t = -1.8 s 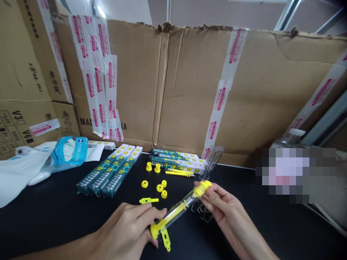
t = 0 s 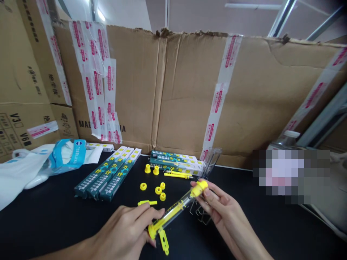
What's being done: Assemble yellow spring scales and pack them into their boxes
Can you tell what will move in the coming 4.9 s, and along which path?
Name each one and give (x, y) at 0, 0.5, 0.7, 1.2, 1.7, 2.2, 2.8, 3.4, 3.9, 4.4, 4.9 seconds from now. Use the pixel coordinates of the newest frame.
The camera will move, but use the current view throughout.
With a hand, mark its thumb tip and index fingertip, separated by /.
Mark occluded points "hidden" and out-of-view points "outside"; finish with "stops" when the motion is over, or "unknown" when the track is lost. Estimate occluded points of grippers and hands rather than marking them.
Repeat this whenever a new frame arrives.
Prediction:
yellow spring scale with clear tube: (177, 209) (172, 196) (172, 196) (171, 195) (170, 197) (166, 201) (145, 213) (143, 211) (138, 215) stops
metal wire handle loop: hidden hidden hidden hidden hidden hidden hidden (206, 214) (211, 199) (174, 225) (173, 226)
left hand: (142, 229)/(162, 223) (149, 207)/(159, 189) (151, 204)/(158, 193) (149, 201)/(156, 193) (150, 204)/(157, 195) (156, 206)/(153, 206) (156, 218)/(162, 211) (156, 217)/(162, 210) (156, 218)/(163, 208) (157, 220)/(159, 212) (155, 226)/(158, 216)
right hand: (204, 186)/(199, 181) (203, 188)/(197, 179) (202, 189)/(196, 182) (201, 190)/(196, 183) (200, 192)/(194, 183) (191, 201)/(186, 192) (179, 231)/(172, 200) (203, 199)/(204, 205) (207, 186)/(206, 193) (179, 219)/(168, 210) (181, 217)/(170, 206)

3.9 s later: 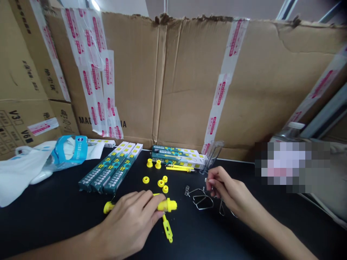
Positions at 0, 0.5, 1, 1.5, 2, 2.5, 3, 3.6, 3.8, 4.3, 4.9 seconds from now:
yellow spring scale with clear tube: (142, 207) (141, 209) (143, 209) (143, 209) (141, 212) (144, 215) (147, 213) (150, 212) (147, 210) (149, 213) (143, 217)
metal wire handle loop: (213, 191) (177, 216) (176, 217) (176, 214) (172, 218) (180, 224) (180, 225) (179, 219) (181, 212) (186, 225) (182, 224)
left hand: (160, 209)/(166, 200) (160, 212)/(162, 204) (158, 217)/(162, 208) (165, 217)/(163, 207) (169, 222)/(159, 217) (175, 223)/(161, 220) (176, 223)/(163, 216) (173, 218)/(168, 206) (171, 215)/(167, 202) (176, 226)/(167, 208) (175, 226)/(163, 213)
right hand: (209, 178)/(208, 185) (182, 210)/(171, 202) (184, 208)/(172, 198) (183, 210)/(171, 202) (177, 223)/(166, 212) (185, 215)/(173, 223) (179, 208)/(175, 224) (180, 210)/(171, 204) (175, 222)/(173, 198) (176, 225)/(173, 210) (174, 219)/(171, 210)

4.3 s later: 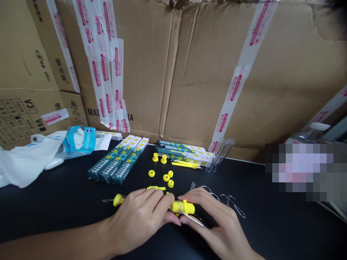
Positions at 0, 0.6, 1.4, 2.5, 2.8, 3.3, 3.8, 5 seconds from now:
yellow spring scale with clear tube: (155, 204) (150, 208) (149, 202) (154, 200) (157, 199) (156, 201) (157, 205) (170, 186)
metal wire handle loop: (192, 219) (189, 218) (186, 210) (180, 217) (183, 209) (181, 209) (181, 217) hidden
left hand: (183, 219)/(173, 201) (182, 219)/(169, 205) (178, 211)/(168, 198) (182, 206)/(174, 197) (183, 207)/(176, 195) (176, 205)/(174, 191) (177, 209)/(175, 193) (157, 184)/(156, 185)
right hand: (182, 218)/(180, 204) (181, 212)/(178, 203) (188, 209)/(182, 184) (186, 206)/(183, 195) (182, 207)/(181, 195) (182, 203)/(180, 193) (172, 225)/(174, 192) (192, 192)/(188, 188)

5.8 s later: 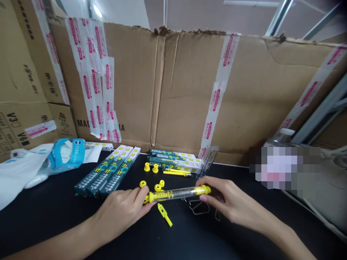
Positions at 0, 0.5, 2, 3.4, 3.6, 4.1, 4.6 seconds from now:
yellow spring scale with clear tube: (177, 194) (176, 187) (230, 165) (226, 173) (225, 173) (221, 176) (215, 182)
long teal and white product box: (173, 155) (173, 155) hidden (145, 184) (146, 184) (144, 178) (144, 179)
left hand: (154, 199)/(148, 192) (158, 202)/(155, 182) unknown
right hand: (200, 193)/(198, 191) (196, 188)/(188, 182) (238, 159)/(234, 158) (236, 163)/(230, 160) (235, 164)/(230, 160) (226, 168)/(224, 163) (218, 170)/(215, 166)

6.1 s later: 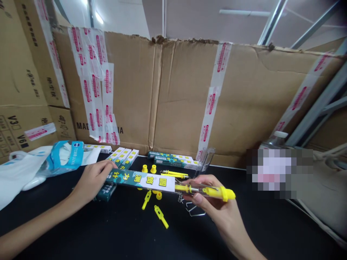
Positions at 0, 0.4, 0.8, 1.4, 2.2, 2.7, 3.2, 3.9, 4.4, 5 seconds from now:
yellow spring scale with clear tube: (198, 190) (193, 189) (193, 196) (190, 185) (192, 198) (191, 194) (186, 189) hidden hidden hidden
long teal and white product box: (141, 180) (144, 179) (145, 187) (143, 177) (143, 185) (145, 184) (146, 183) (149, 183) (152, 186) (167, 176)
left hand: (113, 163)/(116, 172) (115, 164)/(117, 172) (117, 165)/(119, 176) (114, 164)/(118, 171) (116, 164)/(118, 174) (117, 164)/(119, 174) (120, 164)/(122, 174) (129, 175)/(128, 171) (129, 172)/(129, 166) (123, 170)/(133, 159)
right hand: (193, 192)/(193, 185) (193, 192)/(195, 192) (198, 197)/(192, 199) (194, 189)/(195, 183) (186, 197)/(187, 198) (184, 195)/(182, 188) (184, 189)/(188, 184) (186, 191)/(185, 183) (187, 191)/(181, 180) (201, 187)/(196, 177)

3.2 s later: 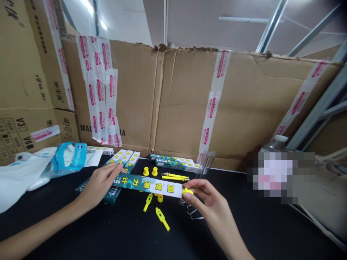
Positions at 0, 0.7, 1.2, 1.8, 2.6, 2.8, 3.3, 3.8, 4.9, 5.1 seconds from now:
long teal and white product box: (147, 185) (151, 185) (154, 188) (169, 179) (167, 184) (167, 184) (168, 184) (169, 185) (170, 186) (172, 187)
left hand: (123, 166)/(124, 175) (132, 177)/(130, 173) (131, 174)/(131, 168) (126, 171)/(136, 161) (126, 174)/(133, 168) (128, 176)/(133, 168) (132, 172)/(140, 169) (131, 175)/(141, 171) (133, 181)/(143, 172) (133, 182)/(143, 173)
right hand: (185, 192)/(189, 187) (187, 193)/(186, 186) (188, 193)/(182, 183) (202, 190)/(197, 180) (204, 191)/(192, 191) (204, 191)/(194, 190) (203, 190)/(196, 188) (204, 190)/(198, 186) unknown

